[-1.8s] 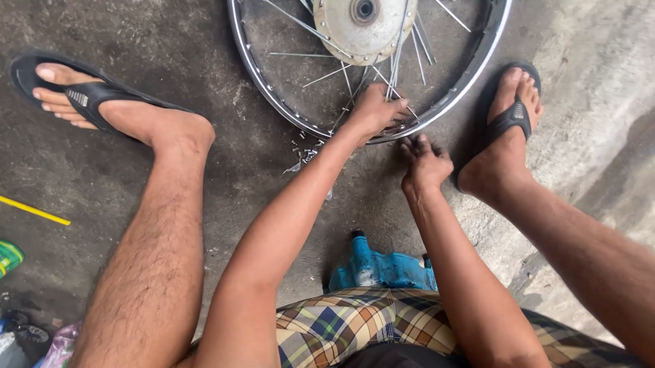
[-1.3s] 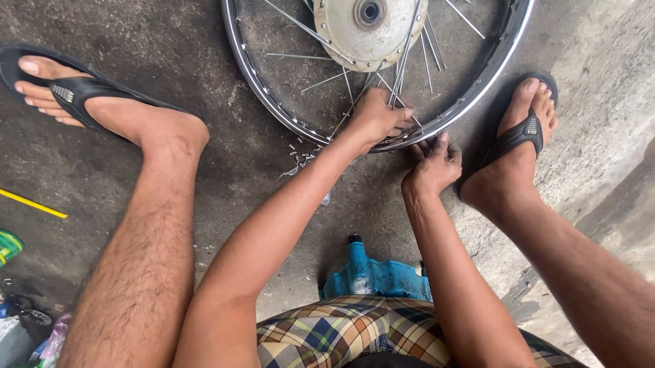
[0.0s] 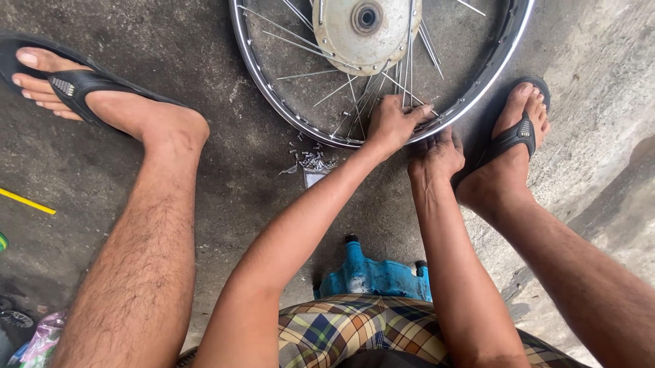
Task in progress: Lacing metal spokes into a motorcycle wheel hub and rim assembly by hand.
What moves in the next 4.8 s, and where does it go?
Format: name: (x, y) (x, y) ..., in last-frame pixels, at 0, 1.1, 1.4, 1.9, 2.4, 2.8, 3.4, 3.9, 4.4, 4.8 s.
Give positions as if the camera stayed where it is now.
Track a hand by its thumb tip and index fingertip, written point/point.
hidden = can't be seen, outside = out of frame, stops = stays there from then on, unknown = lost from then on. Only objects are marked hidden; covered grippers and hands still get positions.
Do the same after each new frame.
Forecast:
chrome wheel rim: (379, 25) (375, 23) (375, 24) (374, 24) (372, 25) (386, 12) (384, 8) (383, 5) (384, 13) (387, 3)
left hand: (430, 110)/(419, 113) (427, 117)/(425, 114) (428, 117)/(426, 115) (432, 124)/(431, 110) (435, 122)/(416, 97) (442, 116)/(423, 95) (446, 122)/(433, 99) (434, 113)/(420, 101) (447, 116)/(429, 104) (420, 118)/(416, 106)
right hand: (449, 120)/(451, 127) (445, 121)/(444, 126) (442, 123)/(447, 127) (444, 122)/(443, 128) (446, 124)/(438, 133) (392, 158)/(395, 155) (316, 166)/(314, 159) (327, 170)/(328, 160) (344, 162)/(348, 150) (371, 160)/(380, 155)

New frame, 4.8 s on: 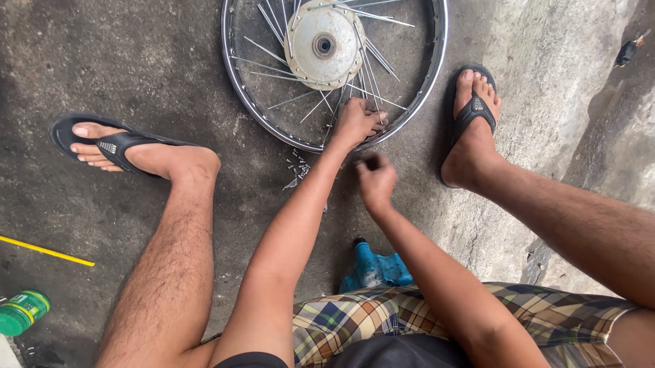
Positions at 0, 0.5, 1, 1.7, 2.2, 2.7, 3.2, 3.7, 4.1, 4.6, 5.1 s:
left hand: (383, 116)/(378, 110) (380, 120)/(375, 116) (380, 121)/(376, 115) (381, 122)/(376, 117) (380, 122)/(376, 116) (383, 126)/(378, 116) (383, 123)/(375, 118) (382, 125)/(373, 127) (384, 123)/(368, 121) (382, 125)/(373, 127) (385, 116)/(372, 124)
right hand: (357, 163)/(363, 157) (392, 134)/(399, 136) (386, 134)/(393, 136) (383, 134)/(391, 133) (385, 135)/(388, 134) (394, 133)/(391, 133) (396, 134)/(392, 136) (395, 134)/(391, 137) (397, 135)/(392, 137) stops

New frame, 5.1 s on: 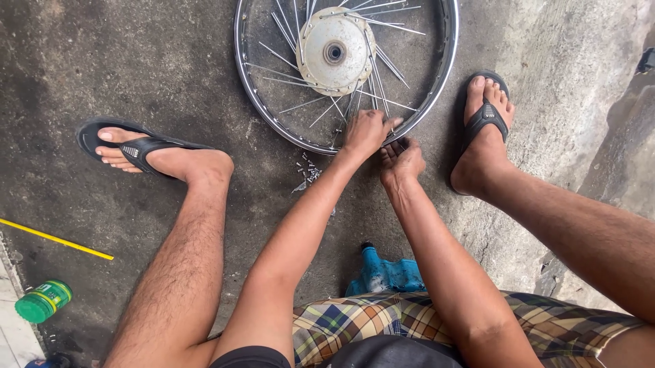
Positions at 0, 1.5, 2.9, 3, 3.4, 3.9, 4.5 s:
left hand: (395, 120)/(382, 129) (284, 54)/(284, 58) (363, 116)/(360, 115) (366, 120)/(362, 117) (373, 125)/(370, 119) (377, 153)/(373, 135) (375, 154)/(371, 137)
right hand: (410, 139)/(402, 140) (398, 68)/(398, 65) (380, 81)/(374, 85) (379, 81)/(373, 85) (377, 91)/(369, 91) (375, 93)/(369, 87) (374, 100)/(369, 93)

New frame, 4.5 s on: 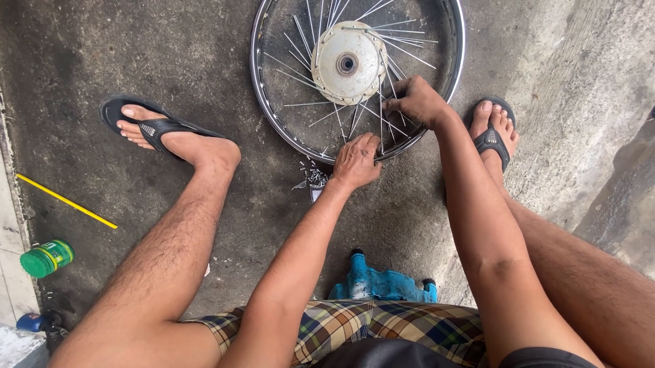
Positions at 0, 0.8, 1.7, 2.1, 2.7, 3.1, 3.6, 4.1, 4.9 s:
chrome wheel rim: (357, 59) (342, 62) (344, 67) (349, 64) (348, 72) (343, 70) (335, 65) stops
thin metal spoke: hidden (391, 91) (398, 94) (404, 93) (411, 98) (403, 94) (396, 91) stops
left hand: (376, 162)/(375, 145) (402, 129)/(395, 116) (408, 94)/(411, 98) (421, 93)/(422, 107) (423, 96)/(429, 95) (411, 91)/(424, 90) (412, 87)/(417, 85) (409, 85)/(416, 84) (408, 86)/(412, 82)
right hand: (381, 110)/(378, 102) (390, 72)/(408, 94) (466, 136)/(472, 143) (450, 128)/(462, 131) (386, 201)/(384, 201) (485, 121)/(478, 114) (459, 92)/(464, 88) (436, 80)/(437, 77) (432, 80)/(434, 79)

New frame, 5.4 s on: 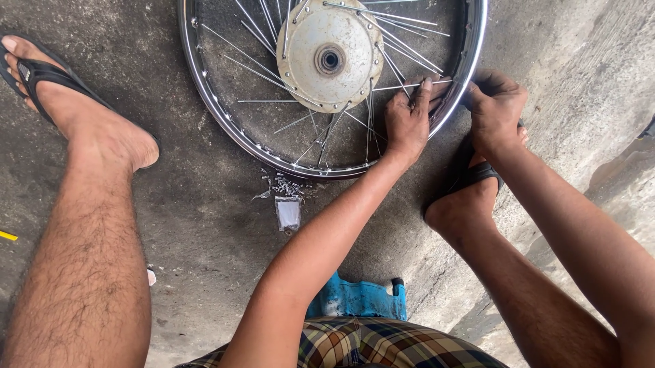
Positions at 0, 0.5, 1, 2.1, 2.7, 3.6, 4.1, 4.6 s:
chrome wheel rim: (333, 43) (334, 42) (332, 42) (339, 43) (340, 44) (352, 39) (346, 50) (357, 39)
thin metal spoke: (411, 85) (413, 84) (411, 85) (410, 88) (414, 86) (415, 82) (433, 85) (433, 85)
left hand: (430, 85)/(434, 78) (432, 84)/(437, 76) (456, 84)/(442, 76) (458, 83)/(428, 79) (458, 76)/(424, 80) (456, 78)/(414, 71) (456, 87)/(419, 83) (447, 100)/(442, 99)
right hand: (460, 84)/(463, 79) (463, 83)/(467, 79) (459, 70)/(463, 87) (463, 75)/(467, 79) (472, 68)/(467, 81) (260, 177)/(267, 176) (263, 194)/(271, 188) (268, 181)/(274, 181)

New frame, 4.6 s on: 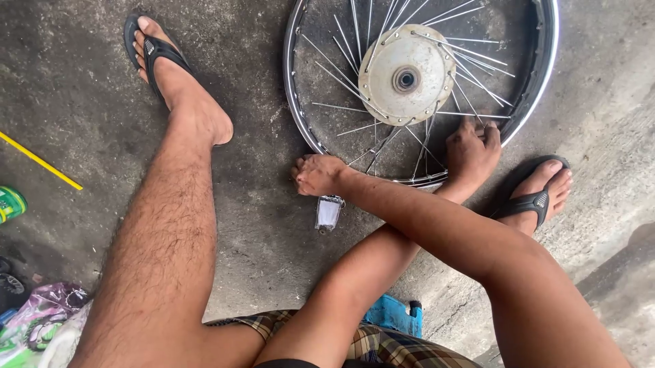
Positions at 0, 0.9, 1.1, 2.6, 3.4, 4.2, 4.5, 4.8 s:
thin metal spoke: (468, 101) (481, 119) (490, 122) stops
left hand: (494, 127)/(489, 126) (521, 136)/(493, 142) (514, 147)/(493, 151) (508, 149)/(491, 153) (511, 150)/(488, 152) (507, 148)/(489, 149) (509, 150)/(496, 150) (507, 150)/(488, 149)
right hand: (306, 183)/(311, 184) (515, 162)/(519, 161) (507, 161)/(512, 159) (520, 155)/(510, 165) (524, 156)/(511, 166) (531, 157)/(512, 170) (534, 156)/(514, 168) (530, 154)/(515, 162)

